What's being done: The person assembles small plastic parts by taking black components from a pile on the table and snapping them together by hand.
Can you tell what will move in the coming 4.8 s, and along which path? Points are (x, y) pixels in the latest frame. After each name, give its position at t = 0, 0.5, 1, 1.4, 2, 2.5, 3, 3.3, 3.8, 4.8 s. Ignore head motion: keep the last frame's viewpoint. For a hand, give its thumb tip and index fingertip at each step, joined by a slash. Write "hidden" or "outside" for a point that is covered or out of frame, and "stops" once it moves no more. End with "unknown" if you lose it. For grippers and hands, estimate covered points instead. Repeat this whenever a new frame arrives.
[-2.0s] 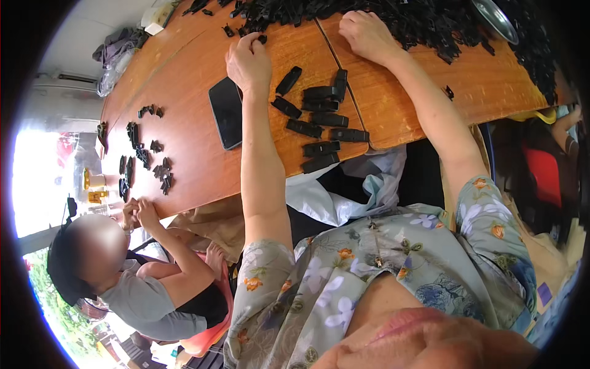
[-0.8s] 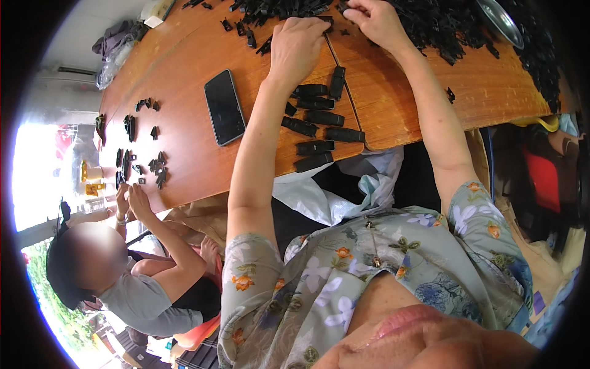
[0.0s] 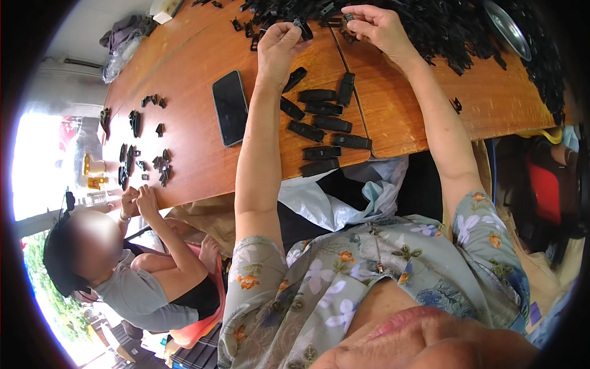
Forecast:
black plastic buckle piece: (304, 30) (316, 35) (323, 48) (335, 44) (320, 35) (319, 33) (327, 28) (329, 29) (331, 27) (330, 45)
black plastic buckle frame: (348, 22) (336, 28) (322, 30) (303, 35) (314, 35) hidden hidden hidden hidden hidden
left hand: (296, 26)/(299, 25) (313, 31)/(313, 26) (311, 33)/(308, 27) (291, 30)/(291, 31) (302, 27)/(317, 31) (298, 23)/(310, 29) (317, 29)/(320, 27) (323, 31)/(323, 29) (323, 32)/(323, 28) (276, 34)/(266, 33)
right hand: (350, 21)/(344, 9) (342, 29)/(330, 16) (337, 31)/(327, 24) (321, 50)/(332, 38) (329, 40)/(322, 31) (329, 36)/(325, 31) (335, 29)/(330, 23) (340, 29)/(335, 23) (346, 23)/(339, 18) (336, 41)/(335, 38)

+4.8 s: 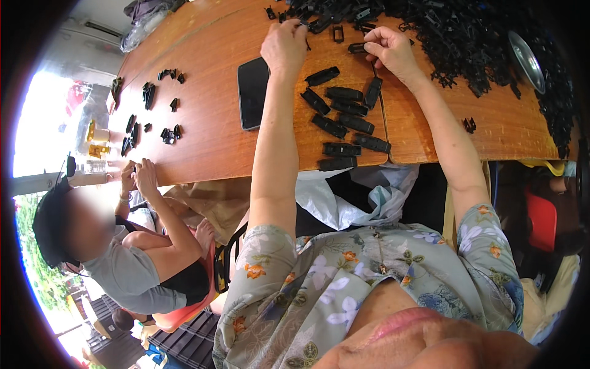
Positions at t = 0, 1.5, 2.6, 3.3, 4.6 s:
black plastic buckle piece: (358, 48) (350, 33) hidden hidden hidden
black plastic buckle piece: hidden hidden (397, 29) (380, 37) (347, 31)
left hand: (306, 29)/(296, 26) (350, 35)/(343, 13) (318, 26)/(317, 25) (312, 27)/(314, 23) (334, 29)/(342, 33)
right hand: (364, 45)/(363, 42) (358, 37)/(362, 35) (403, 22)/(397, 19) (376, 35)/(381, 31) (349, 27)/(344, 20)

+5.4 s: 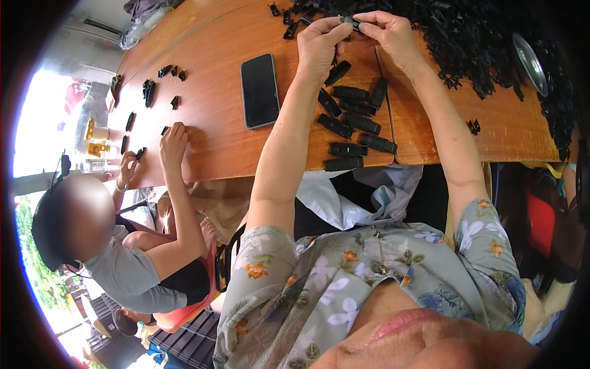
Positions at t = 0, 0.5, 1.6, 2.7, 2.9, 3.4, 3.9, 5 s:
black plastic buckle piece: (351, 23) (353, 39) (353, 27) (284, 46) (276, 50) hidden hidden hidden
black plastic buckle piece: hidden hidden hidden hidden hidden (350, 32) (333, 25) (363, 38)
left hand: (348, 26)/(346, 23) (299, 32)/(299, 27) (351, 35)/(346, 18) (280, 21)/(277, 29) (275, 24)/(268, 31) (348, 31)/(343, 23) (330, 25)/(326, 16) (341, 36)/(335, 21)
right hand: (360, 23)/(353, 16) (363, 34)/(358, 29) (367, 23)/(368, 24) (403, 26)/(403, 29) (373, 20)/(368, 16) (354, 22)/(347, 20) (345, 28)/(337, 17) (360, 26)/(366, 26)

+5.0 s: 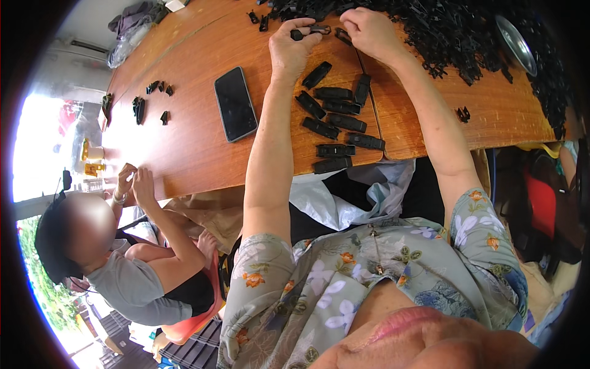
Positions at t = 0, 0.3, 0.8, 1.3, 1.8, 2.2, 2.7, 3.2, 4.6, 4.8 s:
black plastic buckle piece: (343, 37) (341, 35) (329, 32) (327, 30) (322, 26) (319, 30) (321, 30) (320, 30) (317, 30) hidden
left hand: (321, 37)/(313, 23) (305, 30)/(294, 22) (326, 38)/(321, 27) (329, 33)/(320, 22) (318, 29)/(313, 23) (265, 27)/(257, 20) (297, 23)/(301, 32) (311, 24)/(312, 35) (310, 28)/(309, 24) (288, 25)/(285, 24)
right hand: (339, 25)/(345, 25) (338, 34)/(347, 32) (328, 26)/(326, 22) (331, 24)/(327, 25) (330, 22)/(329, 19) (330, 25)/(331, 24) (326, 27)/(326, 26) (329, 23)/(329, 22) (325, 22)/(318, 21) (318, 35)/(311, 27)

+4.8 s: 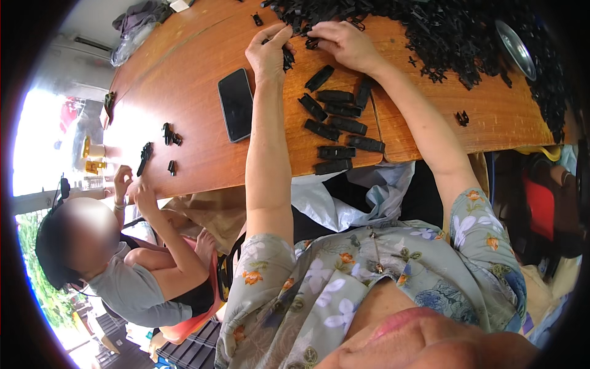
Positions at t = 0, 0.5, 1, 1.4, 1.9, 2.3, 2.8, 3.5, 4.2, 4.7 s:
black plastic buckle piece: (312, 42) (314, 42) (317, 38) (332, 35) (330, 32) (316, 37) (316, 43) (313, 31) hidden hidden
left hand: (289, 30)/(286, 28) (308, 35)/(309, 33) (314, 35)/(314, 33) (294, 26)/(291, 23) (262, 30)/(260, 27) (292, 37)/(292, 34) (304, 51)/(304, 40) (308, 33)/(304, 25) (306, 45)/(311, 46) (319, 96)/(315, 87)
right hand: (318, 40)/(311, 32) (320, 40)/(317, 33) (322, 36)/(320, 33) (339, 35)/(334, 30) (337, 32)/(330, 26) (327, 32)/(325, 30) (325, 36)/(326, 37) (321, 29)/(331, 26) (325, 40)/(322, 45) (329, 108)/(327, 103)

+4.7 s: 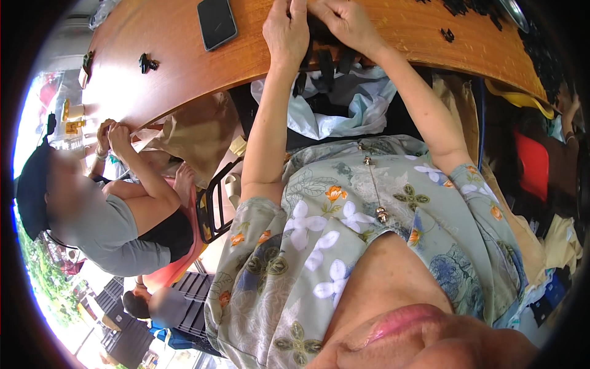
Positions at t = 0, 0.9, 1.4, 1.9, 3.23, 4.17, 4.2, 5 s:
pale blue plastic bag: (327, 105) (322, 99) (325, 106) (325, 110) (327, 130) stops
left hand: (297, 0)/outside (323, 132)/(318, 129) (335, 152)/(318, 142) (324, 105)/(333, 90) outside outside outside outside
right hand: (308, 11)/(307, 10) (359, 132)/(366, 121) (371, 136)/(384, 127) (340, 107)/(352, 103) outside outside outside outside

